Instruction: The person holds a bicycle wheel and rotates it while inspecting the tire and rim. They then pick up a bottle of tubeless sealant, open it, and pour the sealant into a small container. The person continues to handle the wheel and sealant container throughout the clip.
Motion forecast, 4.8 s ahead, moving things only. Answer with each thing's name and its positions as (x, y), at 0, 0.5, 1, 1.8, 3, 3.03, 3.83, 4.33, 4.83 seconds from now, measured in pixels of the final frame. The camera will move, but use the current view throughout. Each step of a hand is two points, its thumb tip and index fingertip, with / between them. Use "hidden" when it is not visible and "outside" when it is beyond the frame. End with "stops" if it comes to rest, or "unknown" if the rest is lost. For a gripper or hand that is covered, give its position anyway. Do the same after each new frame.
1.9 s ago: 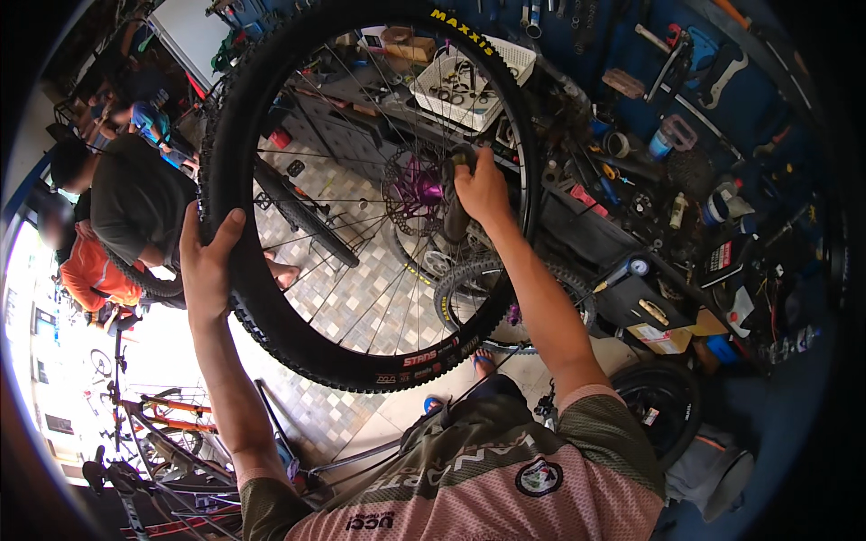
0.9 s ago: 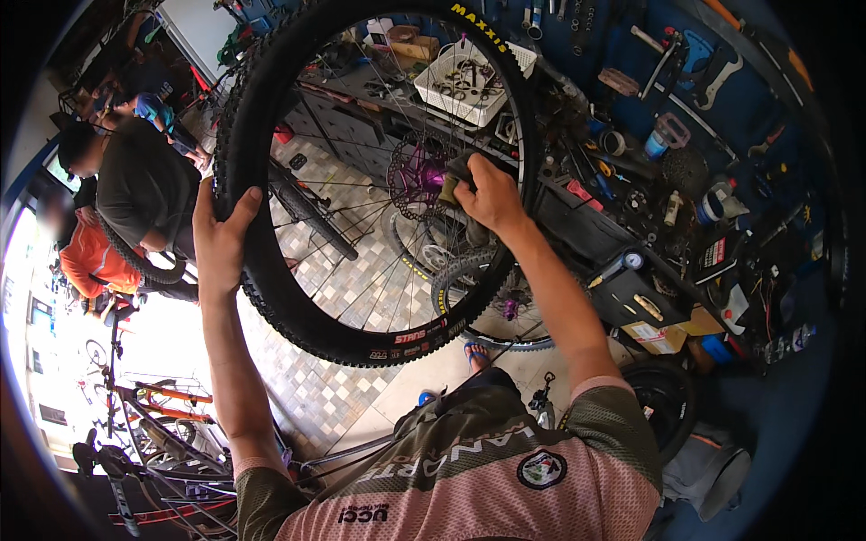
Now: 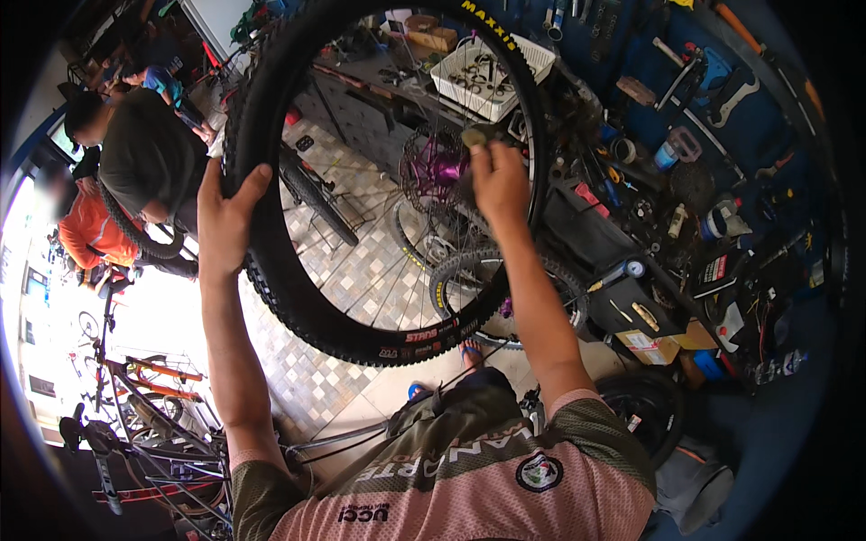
black Maxxis bicycle wheel with purple hub: (438, 168) (441, 176) (448, 178) (451, 144) (455, 136) (455, 137) (442, 157) (446, 199) (453, 192)
dark olive cleaning rag: (474, 162) (541, 195) (493, 177) (460, 184) (534, 129) (539, 122) (499, 149) (502, 207) (554, 195)
left hand: (266, 162)/(244, 153) (280, 193)/(252, 172) (288, 244)/(251, 193) (270, 202)/(225, 148) (282, 154)/(249, 104) (281, 152)/(249, 102) (181, 325)/(165, 261) (295, 292)/(264, 264) (308, 245)/(267, 221)
right hand: (482, 147)/(488, 144) (551, 192)/(553, 191) (519, 194)/(493, 170) (492, 199)/(469, 191) (542, 128)/(538, 118) (549, 126)/(546, 115) (502, 92)/(489, 106) (521, 170)/(503, 186) (560, 178)/(554, 174)

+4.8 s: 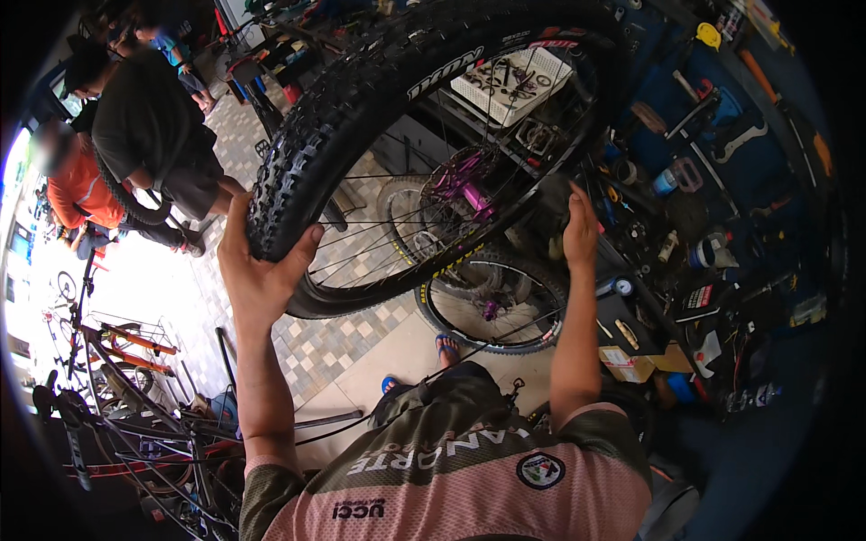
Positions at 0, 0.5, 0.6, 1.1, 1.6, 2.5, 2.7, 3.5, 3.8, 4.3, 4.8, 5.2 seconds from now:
black Maxxis bicycle wheel with purple hub: (470, 191) (462, 179) (462, 178) (459, 165) (459, 159) (463, 152) (464, 152) (467, 150) (469, 157) (469, 154) stops
dark olive cleaning rag: (556, 206) (515, 170) (517, 181) (509, 171) (489, 185) (470, 185) (467, 185) (478, 183) (498, 182) (476, 184) (481, 172) (476, 174)
left hand: (315, 227)/(272, 197) (313, 220)/(272, 189) (312, 220)/(271, 186) (300, 205)/(258, 165) (291, 192)/(242, 160) (289, 187)/(243, 150) (291, 187)/(246, 151) (296, 186)/(248, 145) (295, 188)/(240, 151) (295, 180)/(236, 149) (295, 176)/(239, 144) (302, 165)/(259, 140)
right hand: (565, 190)/(558, 185) (520, 182)/(511, 167) (520, 184)/(508, 167) (526, 175)/(516, 154) (514, 194)/(470, 183) (499, 207)/(461, 196) (496, 204)/(464, 197) (497, 210)/(474, 179) (503, 208)/(489, 183) (501, 213)/(466, 188) (495, 204)/(475, 175) (497, 202)/(478, 192)

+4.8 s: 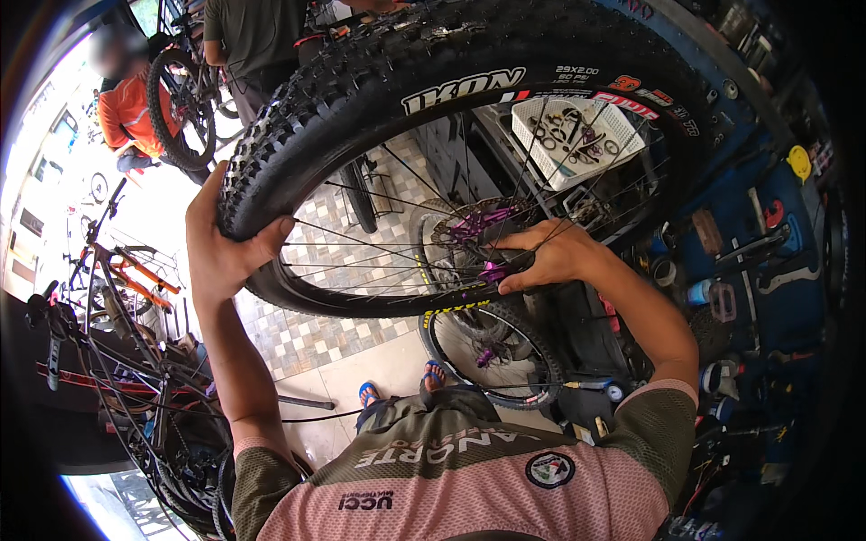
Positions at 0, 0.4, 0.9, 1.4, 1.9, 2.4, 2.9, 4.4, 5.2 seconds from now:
black Maxxis bicycle wheel with purple hub: (483, 238) (484, 241) (472, 262) (438, 241) (409, 237) (473, 262) (485, 268) (496, 234) (488, 231)
dark olive cleaning rag: (503, 248) (497, 249) (603, 237) (482, 230) (448, 270) (525, 279) (552, 305) (522, 248) (520, 249)
left hand: (285, 223)/(245, 165) (291, 217)/(261, 171) (297, 214)/(266, 166) (203, 255)/(172, 118) (253, 369)/(233, 307) (277, 298)/(260, 259) (292, 276)/(264, 232) (273, 250)/(248, 204) (273, 248)/(251, 212)
right hand: (504, 290)/(498, 246) (507, 289)/(494, 266) (564, 250)/(586, 243) (467, 227)/(479, 235) (499, 237)/(472, 223) (547, 251)/(526, 240) (552, 282)/(559, 274) (514, 277)/(499, 237) (523, 280)/(489, 251)

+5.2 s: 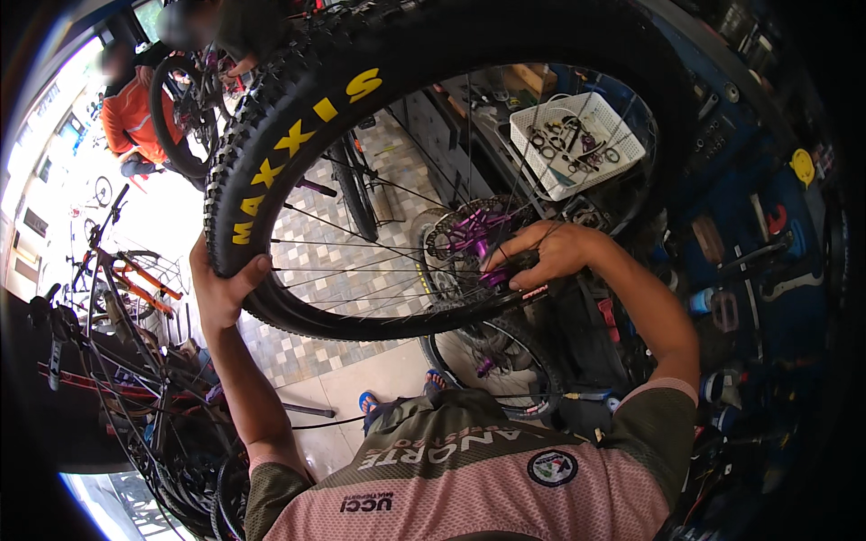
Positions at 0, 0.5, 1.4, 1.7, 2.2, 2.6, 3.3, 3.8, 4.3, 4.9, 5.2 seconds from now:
black Maxxis bicycle wheel with purple hub: (480, 243) (490, 242) (501, 253) (507, 247) (487, 269) (471, 283) (473, 284) (471, 289) (468, 286) (492, 280) (552, 244)
dark olive cleaning rag: (514, 261) (512, 261) (536, 264) (547, 261) (539, 298) (563, 251) (530, 304) (524, 297) (518, 291) (553, 288) (550, 304)
left hand: (265, 260)/(245, 224) (263, 258)/(240, 218) (269, 249)/(220, 132) (219, 340)/(186, 200) (288, 259)/(263, 224) (285, 262)/(260, 234) (286, 280)/(254, 230) (287, 278)/(257, 227) (285, 274)/(257, 228) (311, 262)/(259, 188) (266, 325)/(145, 128)
right hand: (517, 293)/(483, 263) (511, 296)/(486, 262) (538, 214)/(540, 231) (593, 211)/(565, 231) (575, 249)/(558, 259) (560, 258)/(569, 240) (541, 326)/(499, 289) (531, 311)/(499, 275) (524, 308)/(497, 266) (586, 256)/(564, 274) (641, 258)/(604, 258)

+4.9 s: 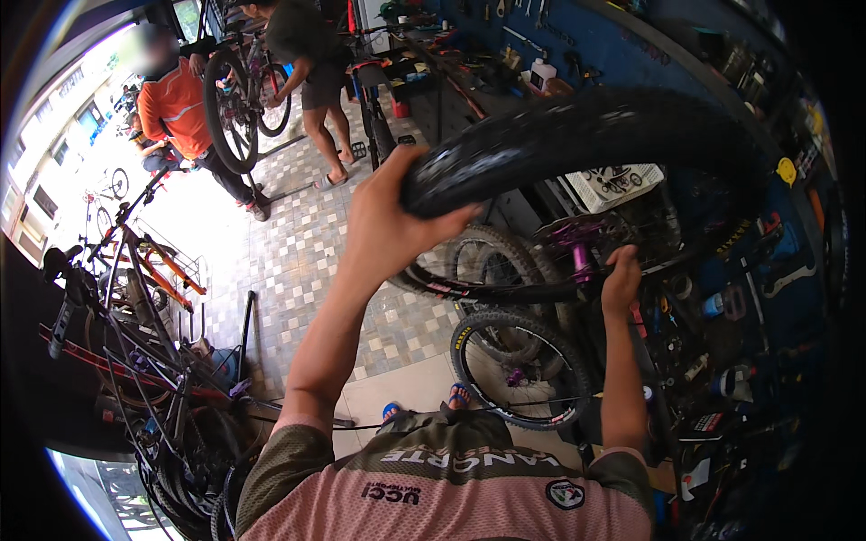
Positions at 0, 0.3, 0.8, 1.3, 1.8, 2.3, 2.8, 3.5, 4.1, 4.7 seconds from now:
black Maxxis bicycle wheel with purple hub: (579, 249) (601, 241) (567, 259) (571, 255) (564, 253) (564, 252) (566, 254) (566, 256) (563, 258) (561, 265)
dark olive cleaning rag: (605, 273) (599, 291) (554, 299) (606, 313) (595, 257) (586, 273) (577, 273) (581, 274) (576, 279) (577, 281)
left hand: (467, 214)/(429, 148) (489, 228)/(438, 51) (416, 246)/(397, 194) (410, 230)/(393, 190) (406, 241)/(386, 200) (404, 231)/(385, 187) (403, 241)/(385, 196) (402, 245)/(385, 203) (400, 249)/(382, 208) (397, 255)/(379, 212)
right hand: (631, 245)/(612, 264) (669, 249)/(640, 253) (611, 266)/(596, 260) (607, 302)/(616, 288) (594, 266)/(591, 254) (595, 287)/(568, 262) (566, 298)/(566, 261) (567, 299)/(579, 267) (568, 308)/(557, 281) (569, 308)/(577, 284)

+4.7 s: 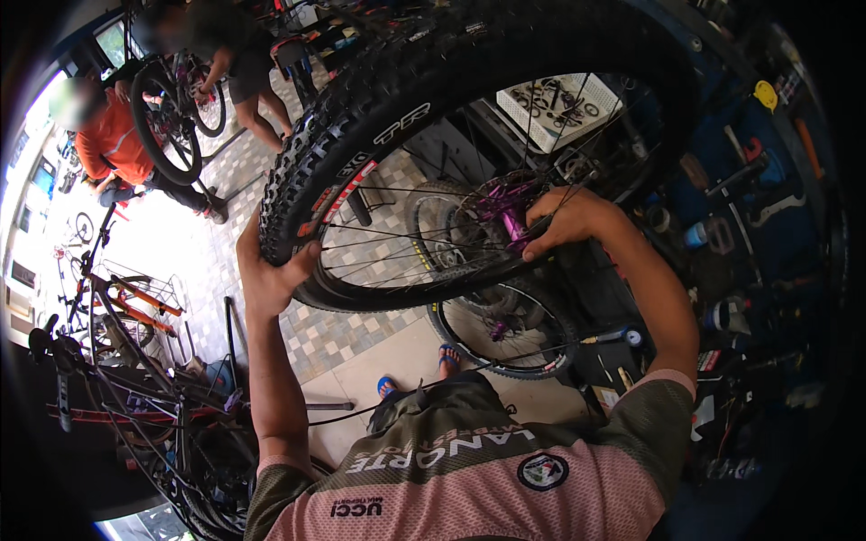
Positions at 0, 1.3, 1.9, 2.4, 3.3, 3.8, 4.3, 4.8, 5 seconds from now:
black Maxxis bicycle wheel with purple hub: (509, 216) (524, 203) (399, 253) (314, 293) (306, 368) (324, 331) (327, 340) (350, 333) (382, 315)
dark olive cleaning rag: (537, 227) (672, 232) (638, 188) hidden hidden hidden hidden hidden hidden
left hand: (315, 243)/(292, 198) (320, 210)/(281, 167) (312, 271)/(273, 212) (299, 294)/(274, 264) (279, 412)/(228, 405) (284, 387)/(247, 375) (285, 371)/(249, 354) (279, 318)/(261, 302) (302, 369)/(293, 362)
right hand: (532, 259)/(538, 229) (676, 214)/(689, 200) (635, 173)/(647, 164) (486, 235)/(483, 171) (362, 248)/(326, 196) (359, 285)/(336, 245) (370, 328)/(368, 286) (394, 327)/(412, 298) (411, 305)/(433, 280)

